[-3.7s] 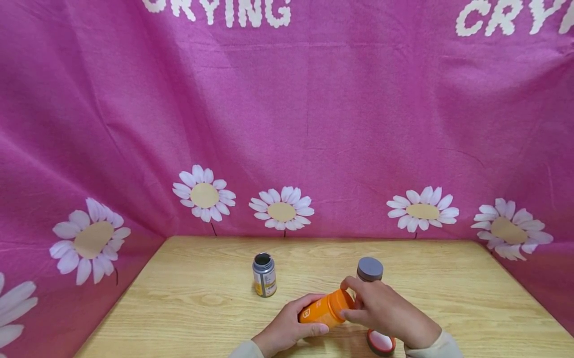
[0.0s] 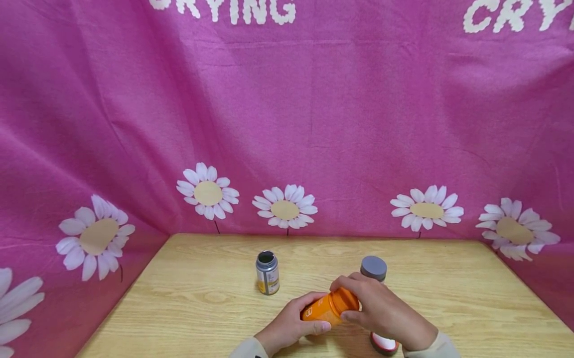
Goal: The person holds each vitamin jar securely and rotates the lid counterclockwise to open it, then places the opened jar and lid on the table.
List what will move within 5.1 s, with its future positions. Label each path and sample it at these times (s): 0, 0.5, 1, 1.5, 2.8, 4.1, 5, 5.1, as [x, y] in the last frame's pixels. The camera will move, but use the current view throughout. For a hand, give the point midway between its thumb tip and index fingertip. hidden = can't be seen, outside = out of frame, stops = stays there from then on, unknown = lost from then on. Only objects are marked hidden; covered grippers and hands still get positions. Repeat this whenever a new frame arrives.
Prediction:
orange vitamin jar: [322, 310] [323, 312] [322, 305] [320, 292] [321, 277] stops
orange lid: [344, 300] [346, 299] [352, 294] [351, 298] [333, 330] [322, 341] stops
left hand: [331, 300] [330, 302] [327, 294] [323, 280] [324, 267] stops
right hand: [338, 300] [339, 297] [344, 293] [345, 295] [331, 326] [321, 339] stops

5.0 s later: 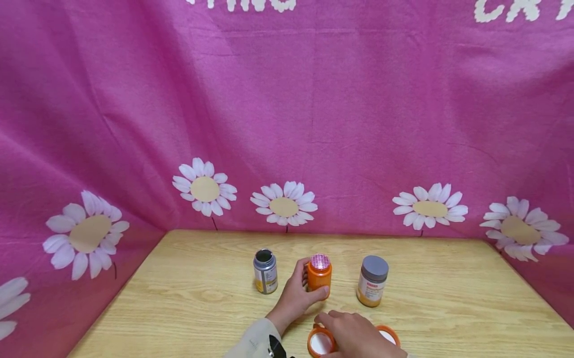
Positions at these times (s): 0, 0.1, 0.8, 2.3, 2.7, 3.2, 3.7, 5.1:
wide vitamin jar with white and yellow label: [370, 287] [370, 287] [370, 287] [370, 287] [370, 287] [369, 287] [369, 289] [334, 306]
plain grey lid: [374, 267] [374, 267] [374, 267] [374, 267] [375, 267] [374, 267] [375, 270] [349, 293]
left hand: [324, 267] [323, 266] [319, 255] [371, 263] [372, 271] [371, 271] [372, 276] [344, 293]
right hand: [320, 338] [320, 337] [322, 342] [384, 271] [376, 264] [374, 263] [372, 265] [344, 285]

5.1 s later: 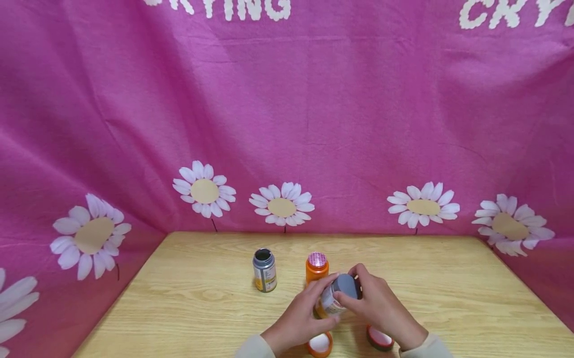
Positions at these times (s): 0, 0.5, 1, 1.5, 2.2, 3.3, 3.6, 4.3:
wide vitamin jar with white and yellow label: [331, 301] [319, 302] [306, 305] [302, 305] [299, 304] [301, 309] stops
plain grey lid: [345, 288] [336, 293] [326, 296] stops
left hand: [341, 289] [328, 292] [319, 298] [316, 299] [311, 298] stops
right hand: [341, 281] [331, 286] [321, 292] [320, 292] [315, 294] [322, 288] [321, 291] [323, 294]

